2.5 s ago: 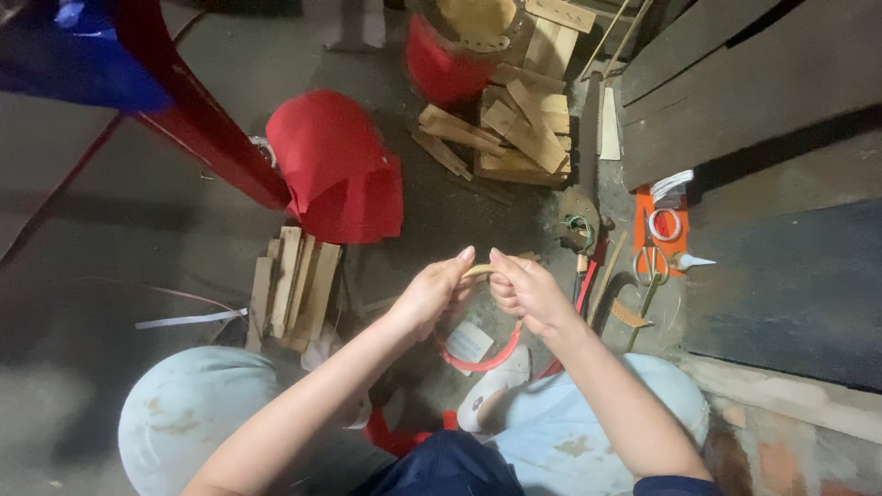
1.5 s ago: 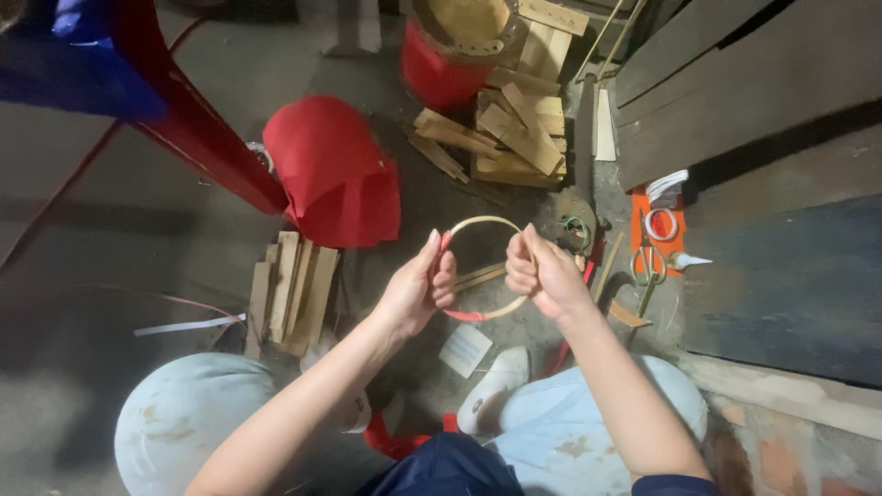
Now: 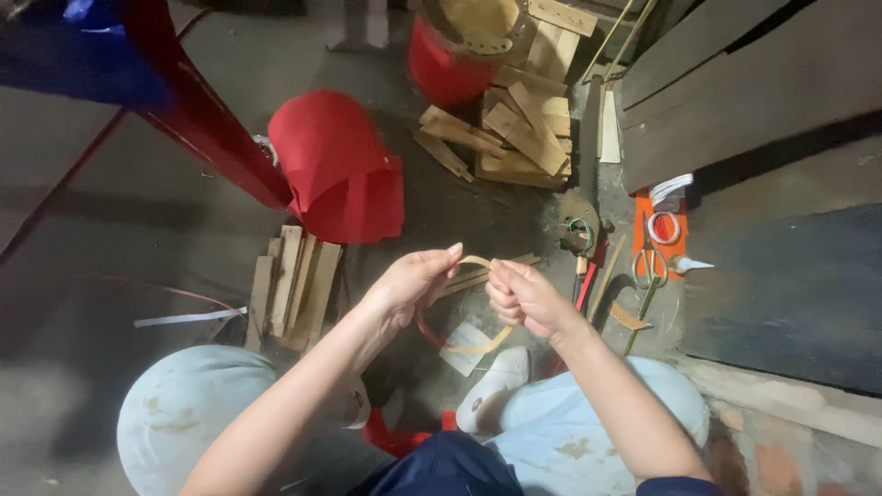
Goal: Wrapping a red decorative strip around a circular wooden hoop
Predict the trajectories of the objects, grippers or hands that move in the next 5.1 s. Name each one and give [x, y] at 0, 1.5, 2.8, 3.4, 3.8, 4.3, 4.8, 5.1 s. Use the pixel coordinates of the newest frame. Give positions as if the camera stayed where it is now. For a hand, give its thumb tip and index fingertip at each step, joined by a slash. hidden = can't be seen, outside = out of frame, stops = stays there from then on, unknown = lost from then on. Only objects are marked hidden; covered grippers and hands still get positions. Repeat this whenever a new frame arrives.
wooden hoop partly wrapped in red: [466, 304] [474, 285] [480, 304] [481, 289] [476, 278] [461, 246] [472, 249] [470, 249]
left hand: [462, 252]/[454, 275] [464, 246]/[461, 259] [481, 284]/[476, 299] [460, 261]/[462, 277] [445, 239]/[444, 259] [415, 218]/[420, 241] [422, 221]/[414, 256] [419, 219]/[406, 254]
right hand: [493, 259]/[504, 289] [524, 247]/[512, 288] [492, 273]/[501, 301] [533, 241]/[503, 248] [524, 244]/[507, 261] [530, 235]/[490, 239] [532, 233]/[521, 261] [527, 233]/[518, 261]

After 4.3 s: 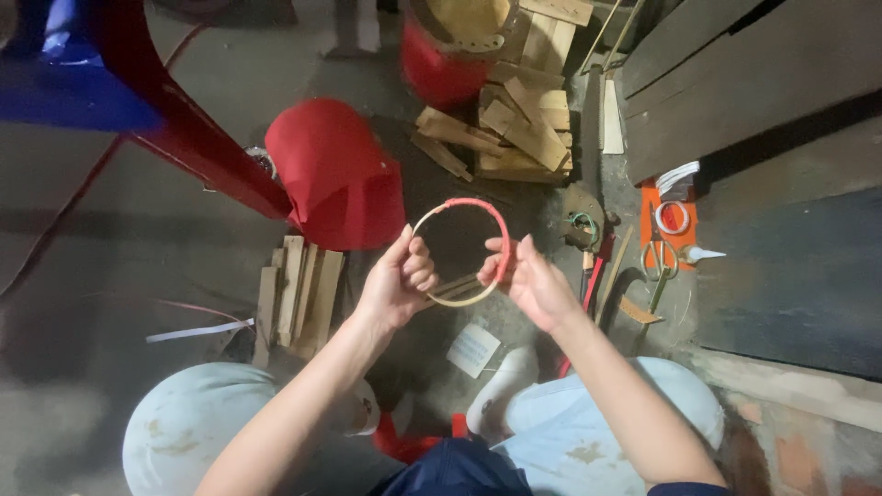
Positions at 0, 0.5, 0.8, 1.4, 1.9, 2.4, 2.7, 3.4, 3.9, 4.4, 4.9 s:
wooden hoop partly wrapped in red: [459, 252] [469, 254] [467, 254] [452, 232] [476, 237] [471, 301] [476, 301] [481, 312] [478, 295] stops
left hand: [410, 226]/[416, 249] [417, 229]/[411, 264] [414, 227]/[403, 263] [393, 218]/[396, 252] [417, 234]/[441, 245] [463, 262]/[468, 280] [466, 269]/[469, 288] [481, 279]/[477, 308] [464, 255]/[454, 282] [465, 250]/[453, 277] [470, 265]/[458, 289]
right hand: [529, 237]/[488, 243] [530, 236]/[521, 264] [525, 236]/[517, 264] [532, 241]/[480, 244] [536, 241]/[520, 254] [502, 273]/[496, 296] [512, 270]/[510, 303] [492, 270]/[495, 304] [523, 252]/[538, 293] [512, 255]/[531, 292] [514, 254]/[532, 291]

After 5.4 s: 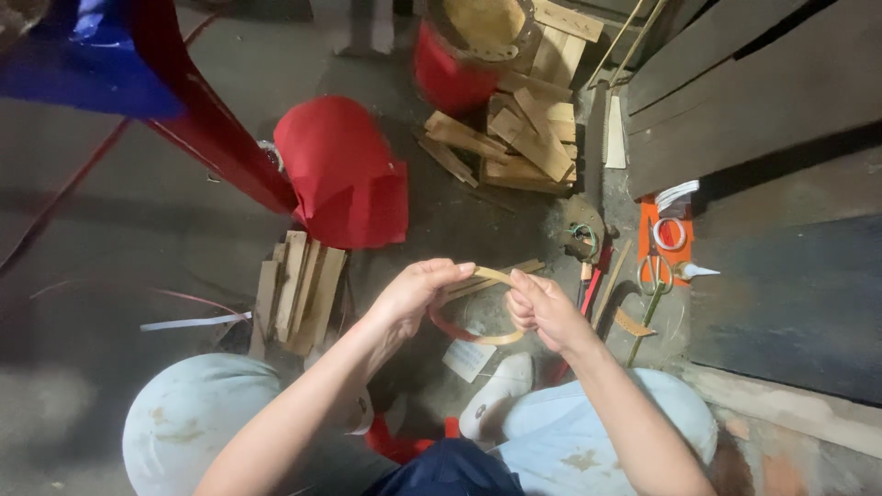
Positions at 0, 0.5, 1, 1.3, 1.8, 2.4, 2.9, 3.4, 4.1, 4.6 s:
wooden hoop partly wrapped in red: [480, 304] [477, 276] [491, 285] [500, 280] [503, 288] [479, 295] [462, 301] [476, 266] [485, 306] [483, 289]
left hand: [482, 267]/[460, 285] [450, 241]/[431, 263] [464, 251]/[443, 279] [459, 242]/[436, 274] [466, 249]/[448, 283] [465, 237]/[466, 288] [460, 251]/[447, 278] [420, 219]/[440, 259] [477, 255]/[471, 288] [448, 229]/[453, 272]
right hand: [516, 268]/[533, 305] [544, 251]/[498, 264] [539, 249]/[517, 254] [598, 253]/[528, 212] [589, 258]/[530, 247] [466, 325]/[479, 247] [441, 345]/[468, 254] [543, 247]/[499, 250] [516, 267]/[505, 277] [548, 232]/[497, 241]

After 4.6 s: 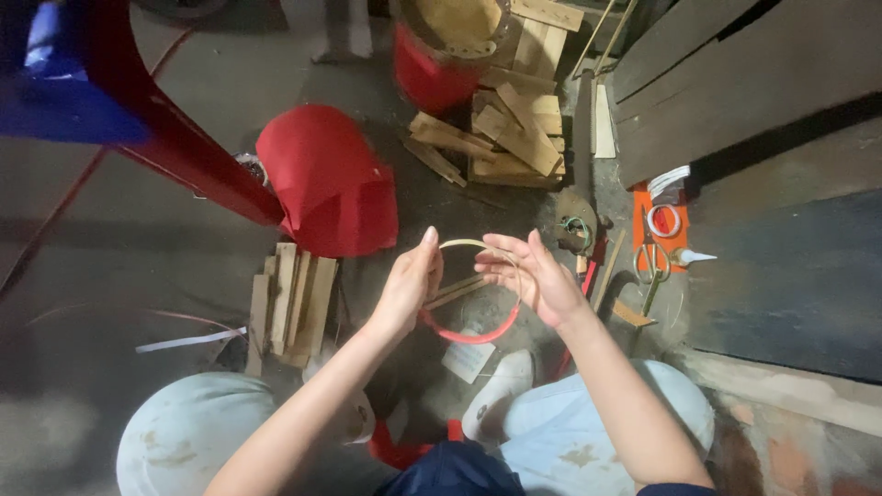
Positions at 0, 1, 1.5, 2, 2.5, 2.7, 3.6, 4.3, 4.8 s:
wooden hoop partly wrapped in red: [471, 291] [471, 310] [471, 293] [471, 286] [469, 299] [467, 291] [471, 288] [476, 290] [483, 279]
left hand: [432, 232]/[440, 275] [450, 244]/[454, 283] [444, 238]/[445, 270] [441, 234]/[453, 266] [459, 260]/[445, 277] [460, 260]/[445, 279] [465, 259]/[447, 282] [466, 254]/[455, 274] [468, 268]/[461, 278]
right hand: [533, 229]/[484, 240] [497, 260]/[492, 286] [525, 234]/[479, 251] [510, 254]/[496, 265] [497, 273]/[493, 293] [513, 260]/[487, 264] [513, 255]/[483, 275] [497, 266]/[494, 253] [497, 279]/[498, 262]

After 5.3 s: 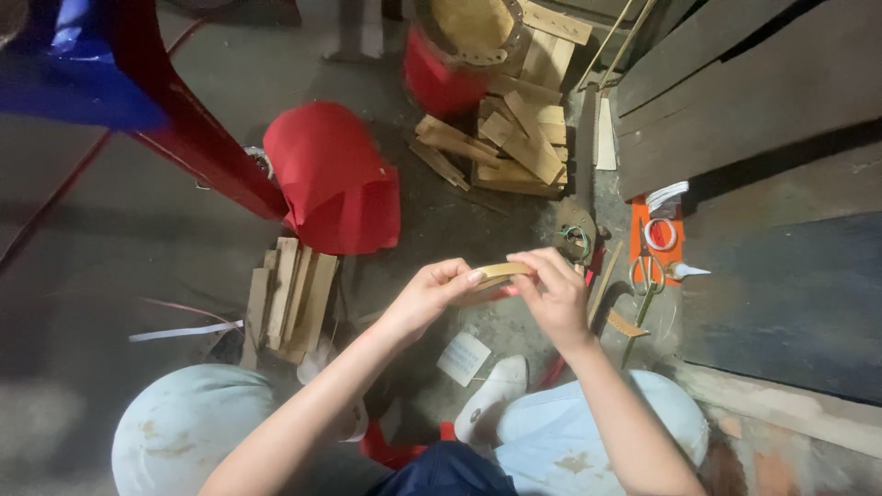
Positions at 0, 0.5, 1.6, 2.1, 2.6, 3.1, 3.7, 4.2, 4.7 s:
wooden hoop partly wrapped in red: [491, 282] [483, 297] [480, 284] [476, 276] [480, 283] [492, 287] [482, 302] [487, 304] [481, 314]
left hand: [481, 272]/[477, 287] [467, 263]/[469, 281] [445, 238]/[454, 249] [450, 258]/[449, 243] [451, 244]/[465, 269] [458, 257]/[468, 279] [479, 277]/[480, 304] [474, 271]/[480, 299] [478, 276]/[477, 294]
right hand: [511, 271]/[510, 257] [500, 279]/[492, 280] [514, 267]/[499, 257] [522, 261]/[498, 253] [515, 269]/[501, 256] [520, 265]/[509, 253] [490, 289]/[484, 272] [500, 288]/[499, 260] [487, 285]/[486, 272]

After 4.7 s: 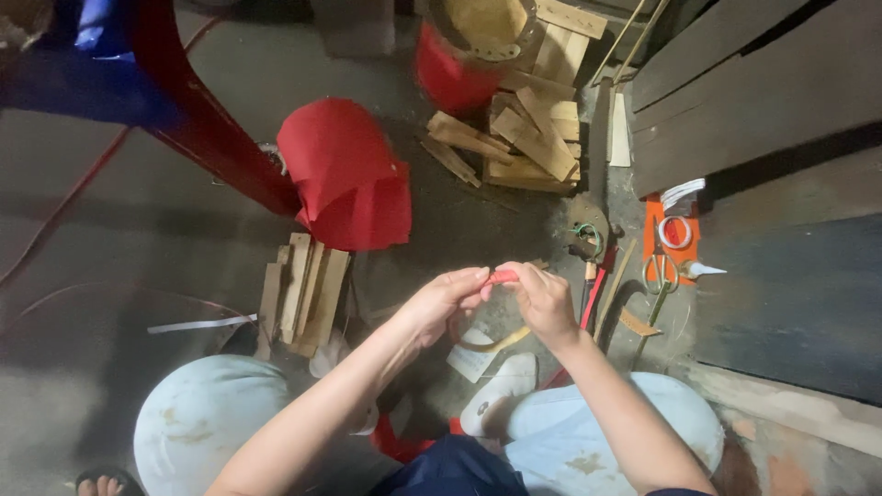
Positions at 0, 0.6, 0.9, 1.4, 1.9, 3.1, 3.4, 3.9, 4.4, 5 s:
wooden hoop partly wrapped in red: [492, 310] [492, 321] [490, 314] [501, 281] [493, 280] [485, 283] [485, 305] [489, 308] [477, 265] [487, 287]
left hand: [490, 272]/[489, 290] [497, 282]/[500, 303] [490, 270]/[498, 284] [469, 253]/[478, 275] [459, 241]/[467, 266] [465, 246]/[465, 252] [483, 263]/[466, 296] [475, 253]/[466, 286] [428, 220]/[426, 263] [475, 264]/[473, 243]
right hand: [498, 282]/[498, 269] [494, 296]/[492, 279] [490, 283]/[484, 261] [541, 264]/[534, 246] [542, 263]/[534, 231] [507, 302]/[496, 287] [508, 296]/[493, 320] [506, 279]/[486, 305] [547, 254]/[503, 247] [532, 266]/[508, 265]

